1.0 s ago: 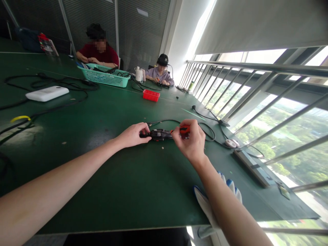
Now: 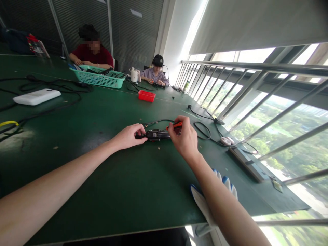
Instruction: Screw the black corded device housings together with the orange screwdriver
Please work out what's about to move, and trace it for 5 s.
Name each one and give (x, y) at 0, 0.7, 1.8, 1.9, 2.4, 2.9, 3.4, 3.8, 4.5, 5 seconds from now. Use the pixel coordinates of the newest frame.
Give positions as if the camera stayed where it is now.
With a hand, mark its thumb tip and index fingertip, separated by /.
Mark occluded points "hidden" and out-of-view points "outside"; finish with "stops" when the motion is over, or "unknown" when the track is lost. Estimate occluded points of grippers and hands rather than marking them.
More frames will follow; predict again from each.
orange screwdriver: (176, 126) (182, 124) (203, 132) (204, 131) (203, 132) (207, 121) (206, 116) stops
black corded device: (158, 135) (161, 134) (209, 138) (210, 137) (209, 139) (212, 143) stops
left hand: (147, 140)/(144, 135) (148, 139)/(146, 133) (146, 139)/(151, 134) stops
right hand: (171, 126)/(176, 122) (181, 125)/(175, 121) (196, 136)/(202, 135) (196, 136)/(203, 135) (196, 135)/(201, 134) (204, 125)/(206, 119) (201, 117)/(205, 113) (201, 116)/(203, 115) (203, 120)/(206, 111) (204, 117)/(202, 109)

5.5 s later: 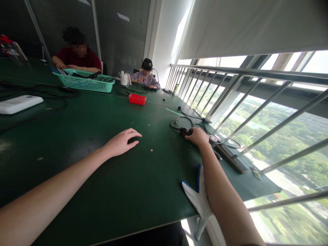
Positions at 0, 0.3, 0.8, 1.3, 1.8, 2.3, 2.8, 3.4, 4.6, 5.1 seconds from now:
orange screwdriver: (185, 123) (182, 126) (176, 130) (159, 141) (192, 128) (191, 131) (176, 130) (189, 126) (194, 132) (163, 136)
black corded device: (199, 140) (199, 140) (199, 140) (199, 140) (199, 140) (199, 140) (199, 140) (199, 140) (194, 137) (153, 136)
black housing cover: (189, 133) (189, 132) (172, 131) (146, 142) (171, 137) (171, 137) (168, 133) (183, 125) (191, 133) hidden
left hand: (140, 142)/(142, 138) (140, 142)/(142, 138) (140, 145)/(142, 134) (141, 147)/(141, 135) (148, 153)/(150, 143) (140, 147)/(138, 137) (142, 149)/(143, 133) (141, 145)/(145, 141) (141, 145)/(145, 141) (140, 133)/(142, 129)
right hand: (185, 136)/(190, 132) (185, 136)/(190, 132) (168, 135)/(173, 128) (150, 150)/(153, 140) (186, 127)/(188, 128) (187, 132)/(190, 133) (167, 134)/(170, 130) (184, 134)/(188, 128) (193, 136)/(192, 133) (163, 136)/(157, 130)

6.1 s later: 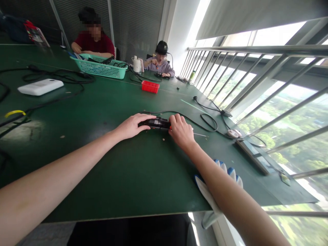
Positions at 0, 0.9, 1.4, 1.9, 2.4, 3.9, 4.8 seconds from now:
orange screwdriver: (172, 128) (174, 133) (160, 138) (174, 139) (171, 128) (172, 128) (162, 135)
right hand: (172, 127)/(171, 124) (165, 134)/(163, 132) (152, 140)/(149, 139) (152, 138)/(152, 138) (166, 126)/(164, 124) (166, 125)/(162, 125) (158, 134)/(153, 132)

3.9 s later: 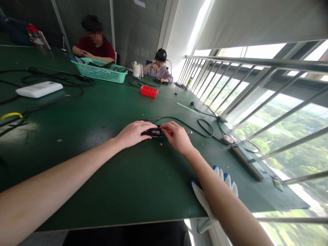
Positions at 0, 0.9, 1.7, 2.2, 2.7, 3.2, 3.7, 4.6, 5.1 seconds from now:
orange screwdriver: (170, 132) (161, 138) (172, 144) (162, 135) (171, 127) stops
left hand: (152, 136)/(158, 127) (152, 136)/(154, 125) (147, 137)/(153, 125) (152, 125)/(151, 125) (148, 130)/(149, 130) stops
right hand: (164, 129)/(161, 129) (156, 137)/(152, 135) (149, 140)/(149, 140) (156, 131)/(151, 126) (163, 130)/(168, 123) (161, 130)/(166, 123) (160, 129)/(164, 123) (161, 129)/(164, 124) (164, 128)/(168, 123)

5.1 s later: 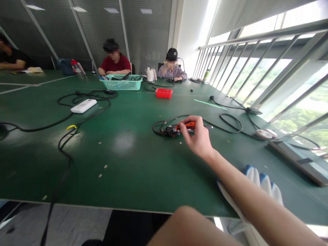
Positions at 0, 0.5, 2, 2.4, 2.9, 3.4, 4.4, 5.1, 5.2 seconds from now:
orange screwdriver: (187, 125) (191, 122) (199, 120) (197, 119) (183, 127) (184, 126) (192, 122) (196, 120) (197, 120)
right hand: (181, 126)/(185, 122) (185, 123)/(189, 119) (193, 118)/(200, 115) (190, 121)/(196, 115) (177, 128)/(182, 123) (179, 128)/(182, 123) (187, 125)/(191, 116) (190, 121)/(196, 114) (188, 122)/(195, 117)

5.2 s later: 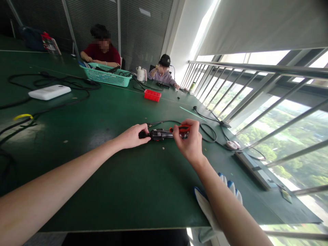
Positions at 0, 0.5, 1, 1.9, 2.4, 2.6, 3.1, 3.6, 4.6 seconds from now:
orange screwdriver: (181, 129) (166, 132) (183, 132) (177, 129) (181, 128) (180, 127) (169, 133) (168, 133) (181, 130)
right hand: (174, 130)/(180, 125) (163, 135)/(166, 130) (178, 130)/(181, 128) (171, 131)/(175, 124) (177, 128)/(181, 123) (175, 130)/(180, 121) (164, 134)/(168, 130) (165, 135)/(166, 130) (176, 129)/(179, 127)

